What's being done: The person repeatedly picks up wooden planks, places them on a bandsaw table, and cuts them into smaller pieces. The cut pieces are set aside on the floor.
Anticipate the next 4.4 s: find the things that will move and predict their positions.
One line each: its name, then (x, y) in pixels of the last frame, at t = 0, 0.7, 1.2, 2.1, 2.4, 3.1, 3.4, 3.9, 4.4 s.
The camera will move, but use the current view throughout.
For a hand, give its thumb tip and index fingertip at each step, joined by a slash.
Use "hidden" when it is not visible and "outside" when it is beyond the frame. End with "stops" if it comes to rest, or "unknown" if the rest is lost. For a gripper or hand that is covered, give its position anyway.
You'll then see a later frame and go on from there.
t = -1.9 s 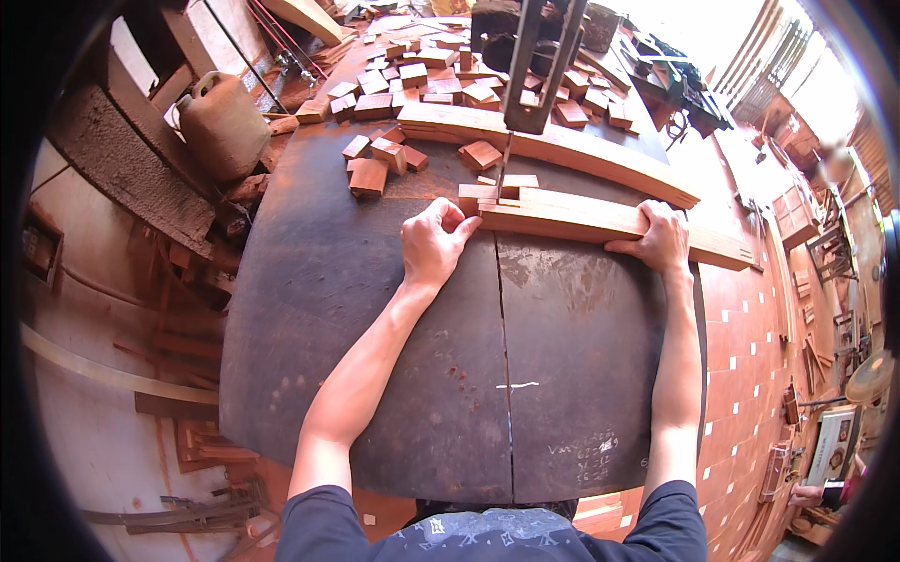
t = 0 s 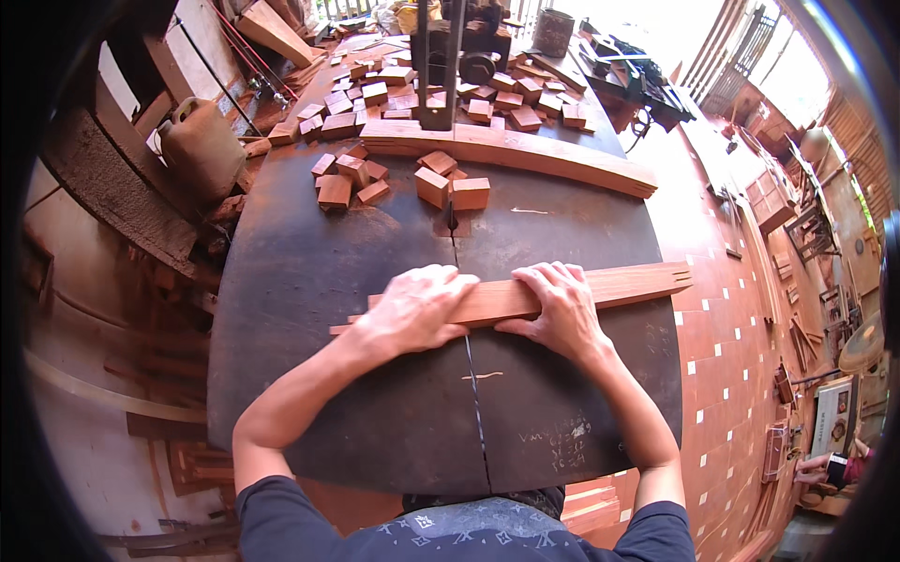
long wooden plank with slotted ends: (506, 299) (366, 266) (346, 235) (350, 226) stops
left hand: (465, 334)/(468, 283) (338, 290)/(323, 254) (315, 258)/(297, 227) (315, 250)/(297, 219) stops
right hand: (501, 328)/(516, 277) (523, 289)/(521, 278) (490, 260)/(493, 256) (489, 252)/(495, 247) stops

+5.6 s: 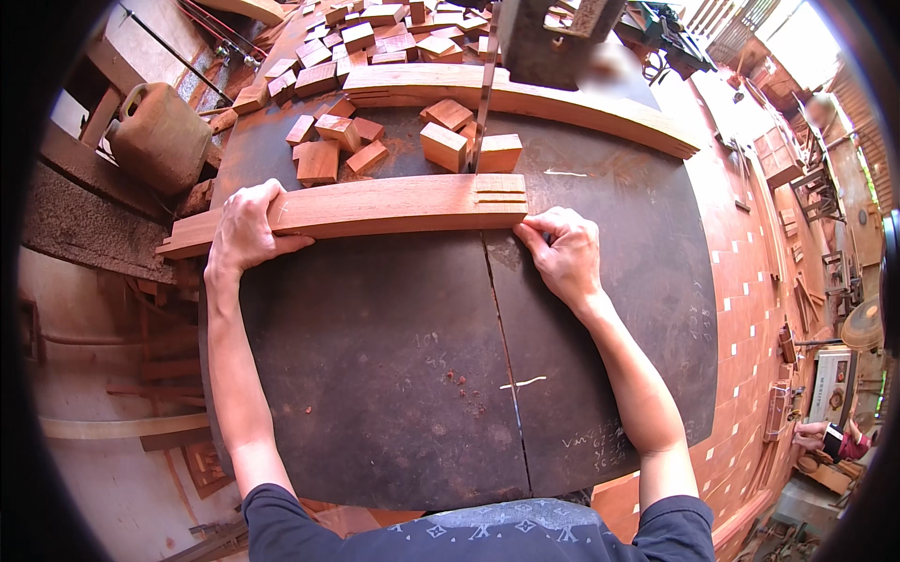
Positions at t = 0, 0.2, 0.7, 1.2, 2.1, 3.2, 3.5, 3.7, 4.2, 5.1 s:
right hand: (518, 229)/(524, 221) (519, 229)/(525, 221) (519, 229)/(525, 221) (518, 227)/(524, 220) (518, 221)/(524, 214) (518, 220)/(522, 213) (519, 216)/(526, 209) (519, 214)/(525, 206) stops

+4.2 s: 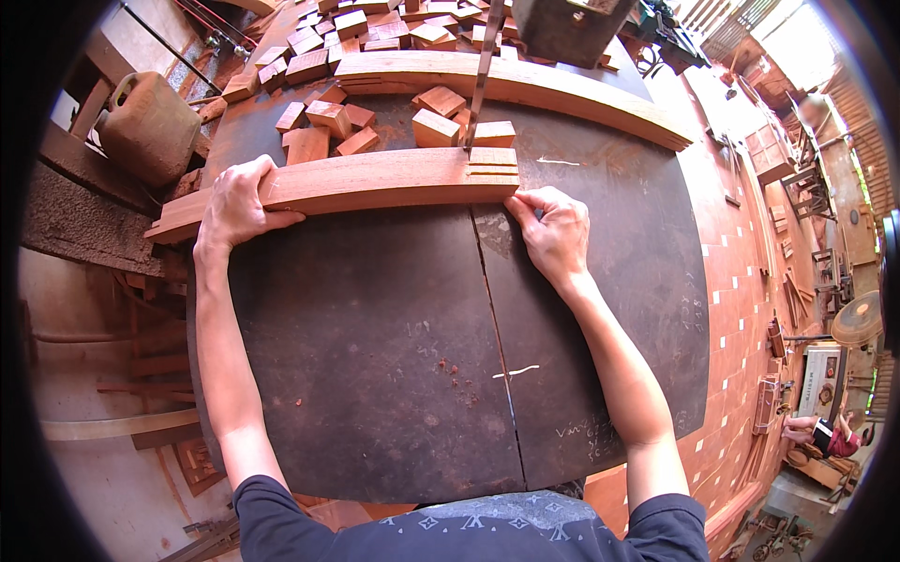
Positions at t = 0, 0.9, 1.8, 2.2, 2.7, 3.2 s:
left hand: (294, 216)/(269, 181) (295, 210)/(266, 179) (276, 213)/(250, 183) stops
right hand: (509, 201)/(514, 193) (507, 198)/(511, 193) (486, 196)/(492, 193) stops

